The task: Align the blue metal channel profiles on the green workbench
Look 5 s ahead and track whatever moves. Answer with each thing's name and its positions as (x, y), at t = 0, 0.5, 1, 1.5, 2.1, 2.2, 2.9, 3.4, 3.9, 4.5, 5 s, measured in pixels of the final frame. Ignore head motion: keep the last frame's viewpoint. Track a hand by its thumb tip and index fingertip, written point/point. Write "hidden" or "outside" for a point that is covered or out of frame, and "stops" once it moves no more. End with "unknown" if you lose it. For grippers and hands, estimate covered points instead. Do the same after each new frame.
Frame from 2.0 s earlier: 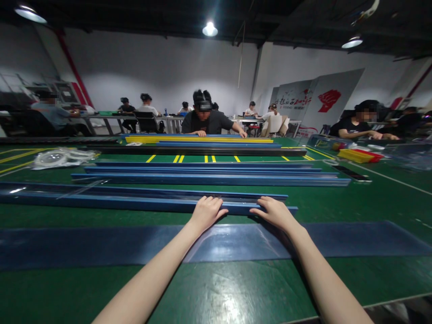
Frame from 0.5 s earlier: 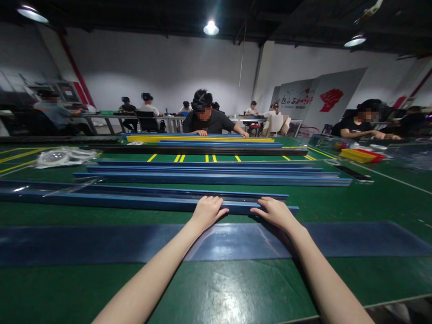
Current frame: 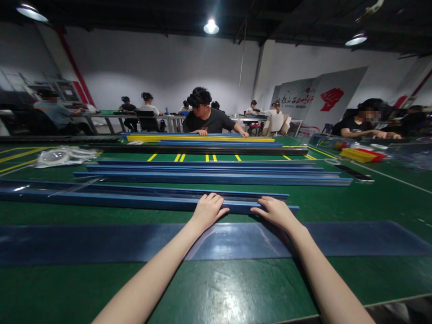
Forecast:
long blue metal channel profile: (129, 196) (128, 196) (129, 196) (129, 196) (130, 196) (131, 196) (136, 196) (144, 196) stops
right hand: (252, 208)/(259, 210) (252, 208)/(259, 209) (252, 208)/(256, 208) (253, 207)/(255, 206) (244, 209)/(248, 207) (240, 209)/(244, 207) (250, 207)/(253, 207) (261, 206)/(263, 207) (260, 207)/(262, 206) (245, 207)/(248, 207) (249, 206)/(251, 207)

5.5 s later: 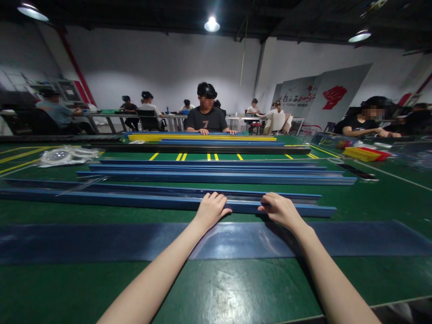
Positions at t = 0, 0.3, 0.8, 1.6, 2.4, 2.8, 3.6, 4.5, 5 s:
long blue metal channel profile: (157, 196) (157, 196) (157, 196) (157, 196) (157, 196) (157, 196) (158, 197) (157, 197) (171, 197)
right hand: (261, 206)/(263, 208) (261, 206)/(263, 208) (260, 206)/(263, 207) (260, 207)/(263, 208) (259, 207)/(261, 206) (259, 207)/(261, 207) (258, 207)/(261, 206) (246, 205)/(252, 206) (264, 205)/(271, 208)

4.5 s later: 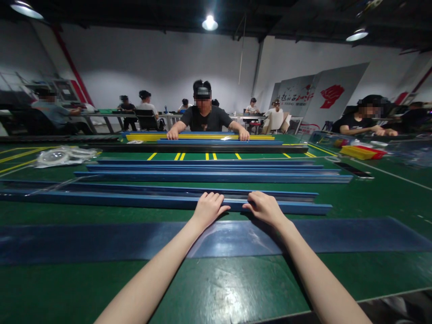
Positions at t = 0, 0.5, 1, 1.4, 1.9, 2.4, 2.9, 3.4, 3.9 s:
long blue metal channel profile: (155, 196) (169, 196) (173, 196) (172, 197) (173, 197) stops
right hand: (244, 204)/(250, 205) (262, 203)/(269, 207) (256, 204)/(263, 206) (250, 206)/(257, 207) (250, 204)/(258, 205) (255, 203)/(262, 205) stops

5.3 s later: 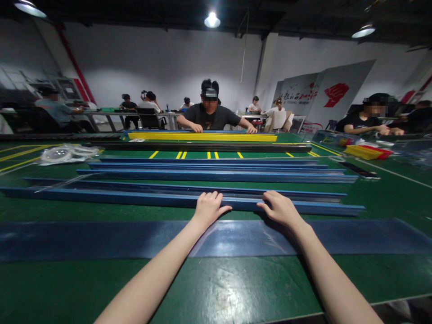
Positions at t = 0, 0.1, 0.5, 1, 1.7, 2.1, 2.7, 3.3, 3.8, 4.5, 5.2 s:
long blue metal channel profile: (180, 196) (180, 196) (180, 196) (181, 196) (179, 196) (179, 196) (198, 197) (200, 197) stops
right hand: (258, 202)/(265, 206) (258, 203)/(265, 206) (258, 203)/(265, 206) (257, 204)/(262, 206) (248, 205)/(251, 202) (248, 202)/(252, 205) (270, 202)/(274, 205) (255, 203)/(262, 203) stops

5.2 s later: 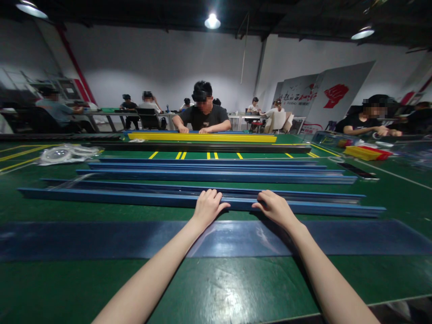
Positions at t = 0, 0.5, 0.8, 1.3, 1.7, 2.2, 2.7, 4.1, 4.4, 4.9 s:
long blue metal channel profile: (201, 197) (201, 198) (212, 199) (211, 198) (210, 199) (215, 197) (217, 197) stops
right hand: (253, 204)/(259, 206) (257, 203)/(263, 206) (265, 202)/(272, 206) (255, 204)/(263, 205) (248, 203)/(254, 204) (256, 202)/(263, 204) stops

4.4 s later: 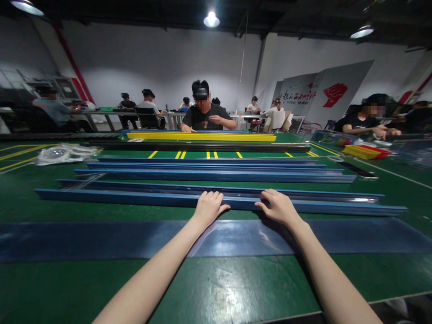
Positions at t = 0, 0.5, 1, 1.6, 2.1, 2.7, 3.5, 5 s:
long blue metal channel profile: (219, 196) (219, 196) (219, 196) (219, 196) (220, 197) (219, 196) (222, 198) (232, 198)
left hand: (230, 207)/(220, 202) (229, 207)/(222, 201) (229, 207)/(221, 200) (229, 207)/(222, 199) (221, 193)/(214, 198) (215, 195)/(207, 199) (213, 203)/(202, 201) (219, 206)/(217, 195)
right hand: (257, 202)/(263, 204) (257, 202)/(263, 204) (257, 202)/(263, 204) (250, 205)/(251, 200) (242, 204)/(242, 202) (227, 204)/(231, 201) (227, 203)/(231, 203) (247, 203)/(251, 204)

